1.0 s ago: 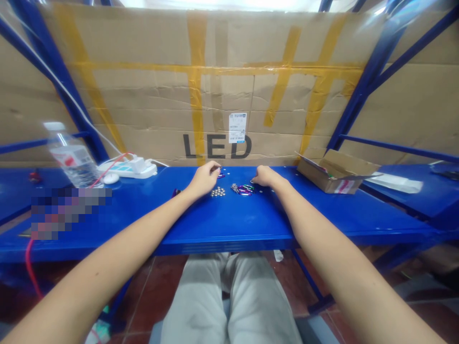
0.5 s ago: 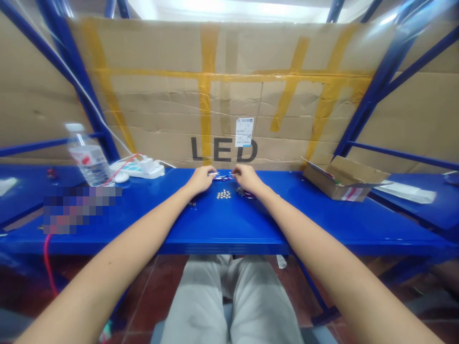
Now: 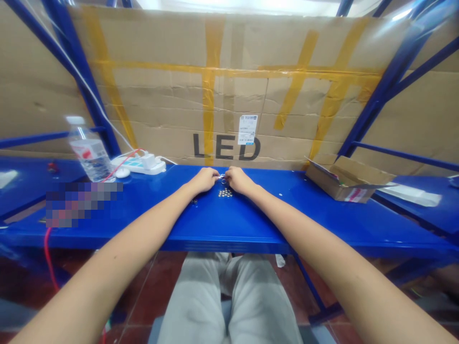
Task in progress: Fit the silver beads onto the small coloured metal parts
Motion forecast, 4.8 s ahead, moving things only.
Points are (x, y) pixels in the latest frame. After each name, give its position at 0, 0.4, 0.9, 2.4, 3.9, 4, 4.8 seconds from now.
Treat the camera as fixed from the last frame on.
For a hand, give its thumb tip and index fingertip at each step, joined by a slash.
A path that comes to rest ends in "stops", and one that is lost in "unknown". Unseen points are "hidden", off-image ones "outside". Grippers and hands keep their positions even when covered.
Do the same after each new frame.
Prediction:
silver laser pointer tube: (221, 177) (222, 177) (223, 177) (226, 172) (229, 171) (230, 170) (232, 169)
left hand: (219, 177)/(222, 178) (219, 178)/(221, 182) (219, 176)/(222, 178) (226, 171)/(219, 177) (226, 171)/(226, 172) (228, 172)/(227, 172) (230, 172)/(228, 173)
right hand: (230, 178)/(225, 182) (230, 181)/(225, 185) (232, 180)/(226, 182) (231, 173)/(226, 175) (234, 169)/(230, 175) (234, 169)/(231, 174) (237, 172)/(232, 172)

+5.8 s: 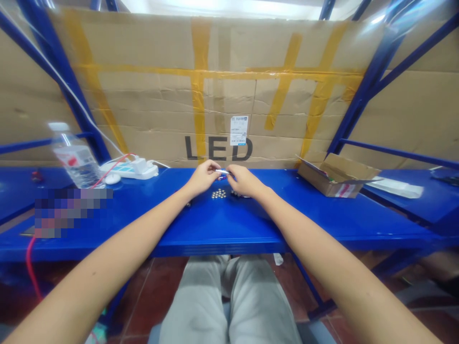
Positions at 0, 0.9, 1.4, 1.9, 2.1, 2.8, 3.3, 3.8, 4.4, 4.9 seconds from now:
silver laser pointer tube: (223, 172) (215, 179) stops
left hand: (222, 173)/(219, 169) (204, 150)/(222, 162) (208, 154)/(220, 164) (208, 155)/(220, 164) (207, 154)/(219, 164) stops
right hand: (227, 175)/(225, 177) (219, 182)/(213, 181) (217, 184)/(215, 184) (217, 184)/(214, 183) (217, 184)/(215, 184) (217, 185)/(216, 185) (216, 185)/(216, 185) (218, 183)/(214, 181) stops

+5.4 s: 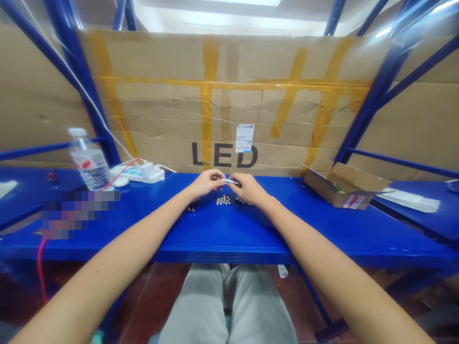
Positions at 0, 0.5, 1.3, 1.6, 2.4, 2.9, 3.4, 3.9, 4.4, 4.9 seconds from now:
silver laser pointer tube: (228, 181) (226, 184) (222, 183) (217, 187) (225, 187) stops
purple metal tube: hidden hidden hidden hidden (193, 198) (230, 184) (243, 179) (242, 180) (242, 181) (237, 181)
small silver bead: hidden hidden hidden hidden hidden hidden hidden (219, 200) (210, 197) (209, 198)
left hand: (228, 180)/(225, 179) (220, 183)/(219, 185) (217, 180)/(216, 180) (213, 186)/(211, 186) (190, 210)/(200, 198) (232, 193)/(234, 178) (219, 196)/(222, 198) (217, 200)/(219, 202) (208, 193)/(212, 196) (206, 195)/(209, 196)
right hand: (230, 184)/(230, 186) (233, 189)/(230, 184) (239, 183)/(232, 181) (242, 181)/(237, 182) (249, 180)/(246, 184) (233, 180)/(233, 184) (241, 177)/(242, 181) (240, 179)/(242, 182) (240, 181)/(241, 182) (234, 184)/(234, 182)

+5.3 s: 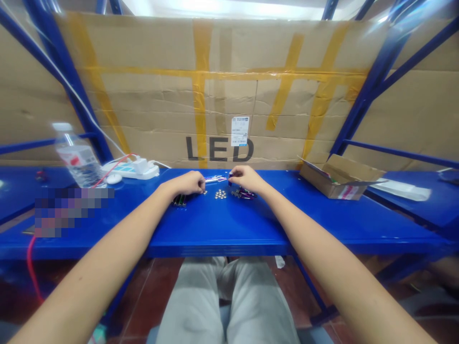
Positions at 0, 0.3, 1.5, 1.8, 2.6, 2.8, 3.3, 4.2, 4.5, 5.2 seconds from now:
left hand: (200, 192)/(203, 193) (214, 177)/(217, 174) (225, 179)/(228, 177) (224, 178)/(228, 177) (225, 178)/(232, 173) (225, 180)/(234, 172) (225, 180)/(234, 172) (224, 176)/(231, 171) (223, 175)/(228, 169) (228, 178)/(226, 166)

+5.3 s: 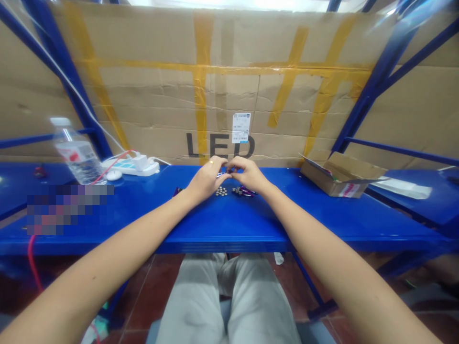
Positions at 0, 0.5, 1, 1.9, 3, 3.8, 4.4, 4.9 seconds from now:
small silver bead: hidden hidden hidden hidden (228, 208) (231, 205) (229, 198) hidden
left hand: (229, 175)/(228, 166) (229, 175)/(227, 169) (230, 178)/(227, 169) (232, 181)/(224, 177) (230, 175)/(228, 173) (229, 203)/(232, 207) (227, 196)/(229, 199) (228, 176)/(231, 176)
right hand: (230, 173)/(229, 172) (233, 169)/(230, 167) (230, 172)/(230, 168) (235, 176)/(232, 174) (234, 172)/(235, 169) (235, 173)/(237, 168) (237, 180)/(232, 173) (233, 182)/(229, 175)

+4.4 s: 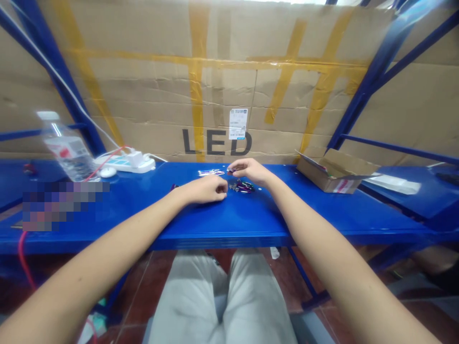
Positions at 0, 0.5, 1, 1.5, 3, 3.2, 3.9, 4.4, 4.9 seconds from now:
purple metal tube: (232, 171) (226, 173) (225, 172) (226, 171) (231, 164) (230, 164) (231, 163) (228, 168) (222, 167)
left hand: (223, 193)/(225, 196) (224, 173)/(226, 172) (224, 172)/(227, 170) (225, 174)/(227, 172) (223, 170)/(223, 168) (224, 171)/(225, 171) (223, 172)/(228, 165) (223, 173)/(228, 171) (216, 168)/(218, 167)
right hand: (233, 177)/(228, 169) (229, 179)/(225, 172) (229, 177)/(225, 170) (229, 175)/(227, 168) (230, 170)/(226, 166) (230, 169)/(227, 166) (231, 168)/(229, 162) (228, 176)/(228, 167) (227, 174)/(229, 166)

